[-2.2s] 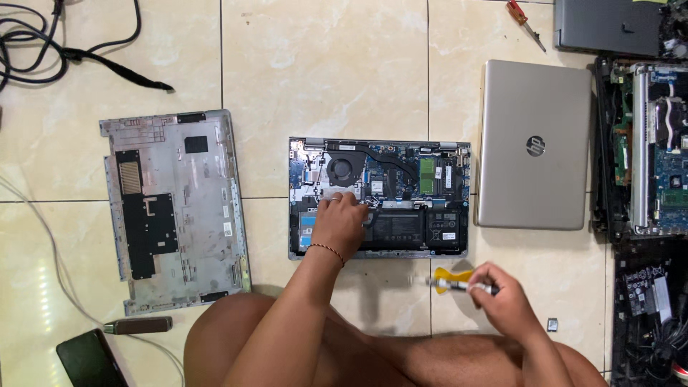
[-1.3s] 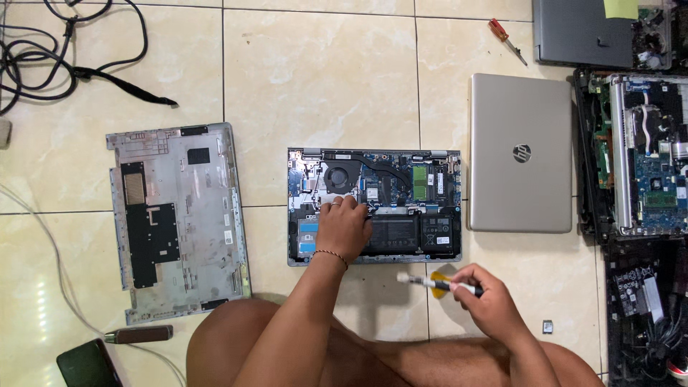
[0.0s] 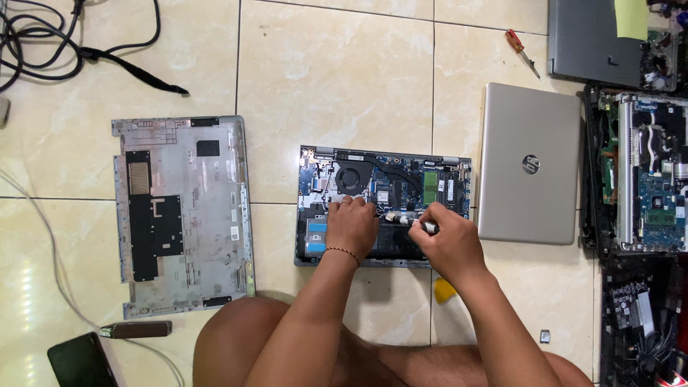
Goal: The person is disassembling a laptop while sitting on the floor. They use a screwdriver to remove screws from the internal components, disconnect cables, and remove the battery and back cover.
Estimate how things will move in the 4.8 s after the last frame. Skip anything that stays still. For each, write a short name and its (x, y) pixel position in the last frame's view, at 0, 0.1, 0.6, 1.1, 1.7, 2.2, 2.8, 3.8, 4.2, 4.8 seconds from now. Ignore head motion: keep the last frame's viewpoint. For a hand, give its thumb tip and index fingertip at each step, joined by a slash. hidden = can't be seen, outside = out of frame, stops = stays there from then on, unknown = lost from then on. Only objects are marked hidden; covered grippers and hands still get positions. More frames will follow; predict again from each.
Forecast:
black and silver screwdriver: (414, 223) (411, 221) (403, 219) (398, 216) (404, 219) (428, 232) (463, 272) (435, 303) stops
black laptop battery: (398, 239) (398, 239) (398, 239) (398, 239) (398, 239) (398, 239) (398, 239) (398, 239) (408, 237) (413, 243)
left hand: (375, 218)/(371, 214) (376, 219)/(372, 214) (375, 216)/(373, 212) (376, 218)/(373, 216) (376, 219)/(373, 214) (374, 220)/(375, 212) (419, 253)/(424, 251) (217, 256)/(210, 257) (232, 255)/(218, 263) (374, 261)/(370, 234)
right hand: (418, 221)/(421, 223) (413, 222)/(417, 222) (406, 222)/(413, 221) (407, 226)/(409, 220) (415, 232)/(408, 202) (439, 238)/(437, 235) (485, 287)/(484, 285) (432, 253)/(437, 234) (427, 218)/(431, 217) (423, 221)/(433, 224)

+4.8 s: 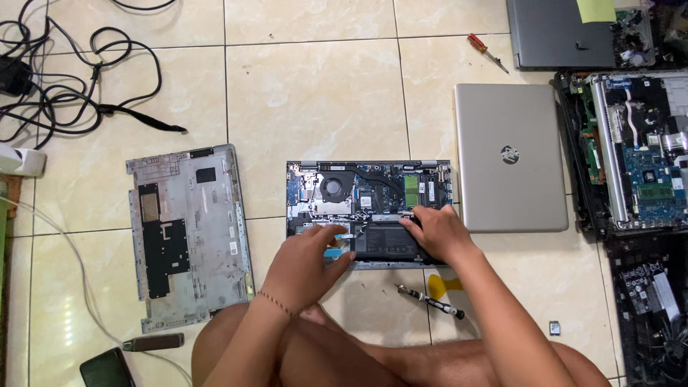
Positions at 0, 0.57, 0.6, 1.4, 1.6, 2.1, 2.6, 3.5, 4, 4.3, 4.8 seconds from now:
black and silver screwdriver: (431, 302) (431, 302) (431, 302) (431, 302) (431, 302) (424, 300) (430, 283) (460, 252) (467, 253) (473, 254) (503, 248)
black laptop battery: (397, 241) (406, 270) (399, 269) (158, 255) (170, 255) (179, 254) stops
opened laptop with exposed motherboard: (370, 214) (370, 214) (370, 214) (370, 214) (370, 214) (370, 214) (370, 214) (368, 214) (376, 228) stops
left hand: (345, 256)/(341, 232) (364, 270)/(363, 239) (361, 268)/(362, 241) (146, 299)/(140, 297) (161, 294)/(156, 289) (173, 292)/(156, 297) (172, 275)/(151, 268) (311, 206)/(288, 185) (312, 210)/(284, 186) (312, 210)/(288, 185) (268, 191)/(253, 170)
right hand: (403, 219)/(416, 221) (423, 233)/(439, 229) (414, 231)/(429, 225) (455, 284)/(459, 260) (453, 283)/(457, 259) (426, 309)/(429, 292) (434, 293)/(433, 294) (443, 255)/(452, 253) (450, 257)/(464, 262) (456, 252)/(461, 263) (485, 248)/(499, 248)

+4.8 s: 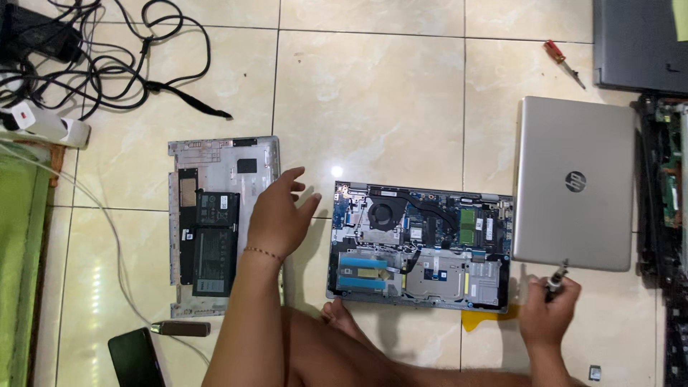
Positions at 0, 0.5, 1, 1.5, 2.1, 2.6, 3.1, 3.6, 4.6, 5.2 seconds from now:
black and silver screwdriver: (555, 282) (549, 273) (548, 270) (532, 273) (532, 273) (531, 271) (531, 270) (531, 270) (532, 269) (549, 268)
left hand: (319, 196)/(304, 170) (326, 191)/(323, 186) (335, 200)/(342, 203) (353, 204)/(356, 193) (351, 206)/(348, 197) (343, 198)/(345, 180) (342, 193)/(343, 179) (334, 193)/(341, 177) (339, 193)/(334, 198) (342, 178)/(344, 183)
right hand: (535, 279)/(550, 281) (537, 275)/(545, 276) (536, 273)/(542, 274) (517, 274)/(523, 278) (512, 273)/(521, 279) (513, 274)/(519, 276) (514, 274)/(518, 276) (515, 274)/(520, 275) (515, 273)/(522, 275) (536, 277)/(542, 273)

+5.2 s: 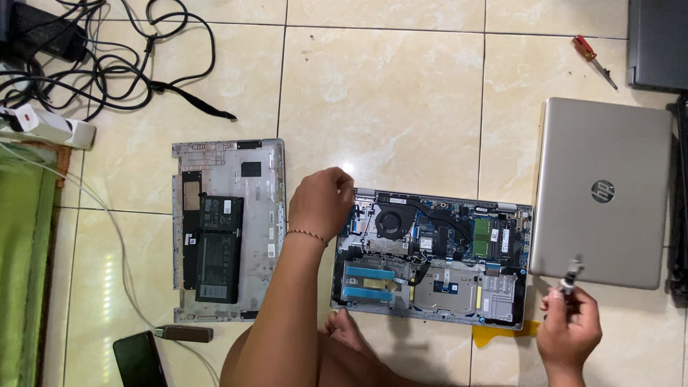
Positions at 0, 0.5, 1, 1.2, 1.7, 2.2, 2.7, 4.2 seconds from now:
black and silver screwdriver: (568, 285) (468, 315) (438, 310) (440, 309) (432, 286) (396, 256) (393, 254) (374, 256)
left hand: (346, 186)/(349, 191) (337, 152)/(328, 182) (361, 193)/(348, 179) (363, 204)/(351, 183) (356, 220)/(357, 207) (352, 217)/(352, 197) (351, 215)/(351, 200) (343, 211)/(350, 200)
right hand: (553, 292)/(560, 288) (477, 337)/(483, 316) (445, 338)/(455, 318) (454, 327)/(463, 309) (439, 292)/(452, 285) (404, 258)/(408, 252) (402, 259)/(405, 257) (378, 276)/(378, 268)

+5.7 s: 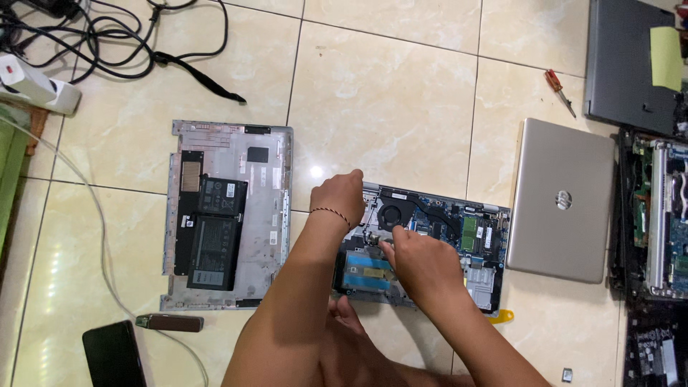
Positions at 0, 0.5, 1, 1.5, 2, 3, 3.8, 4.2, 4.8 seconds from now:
black and silver screwdriver: (383, 244) (383, 239) (404, 241) (429, 237) (472, 274) (483, 262) (484, 265) (485, 268) (497, 269)
left hand: (355, 201)/(355, 190) (345, 196)/(344, 177) (340, 194)/(344, 190) (352, 216)/(358, 216) (381, 221)/(376, 229) (419, 233)/(432, 233) (433, 238)/(441, 235) (438, 238)/(444, 236) (442, 237)/(448, 237)
right hand: (390, 248)/(401, 241) (390, 249)/(394, 235) (401, 253)/(408, 244) (435, 248)/(442, 245) (481, 281)/(486, 278) (495, 265)/(504, 269) (498, 268)/(506, 273) (500, 274)/(507, 276) (515, 277)/(523, 279)

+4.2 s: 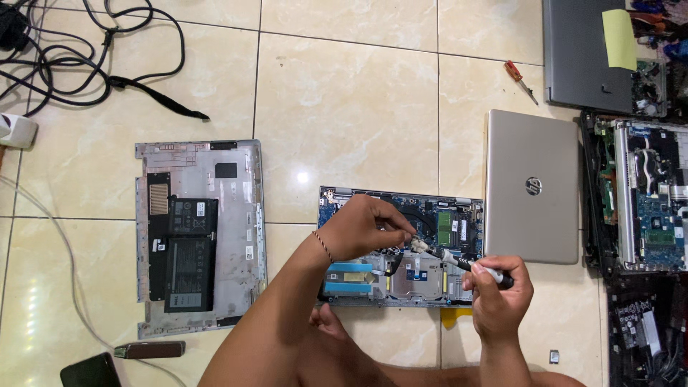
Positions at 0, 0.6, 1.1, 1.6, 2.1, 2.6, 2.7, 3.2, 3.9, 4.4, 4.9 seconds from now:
black and silver screwdriver: (460, 262) (471, 261) (469, 260) (393, 210) (378, 202) (374, 201) (366, 201) (354, 202) stops
left hand: (408, 238)/(414, 235) (412, 237)/(418, 235) (409, 233)/(417, 218) (320, 191)/(313, 173) (324, 199)/(322, 181) (322, 208)/(332, 197) (322, 208)/(331, 198) (319, 211)/(329, 201) (315, 205)/(315, 197) (316, 202)/(316, 204) (313, 201)/(318, 192)
right hand: (475, 266)/(482, 268) (489, 268)/(496, 269) (484, 266)/(493, 267) (404, 209)/(414, 203) (381, 201)/(386, 198) (376, 200)/(380, 198) (370, 205)/(373, 203) (368, 203)/(364, 206) (357, 204)/(356, 196) (361, 197)/(351, 179) (362, 194)/(349, 177)

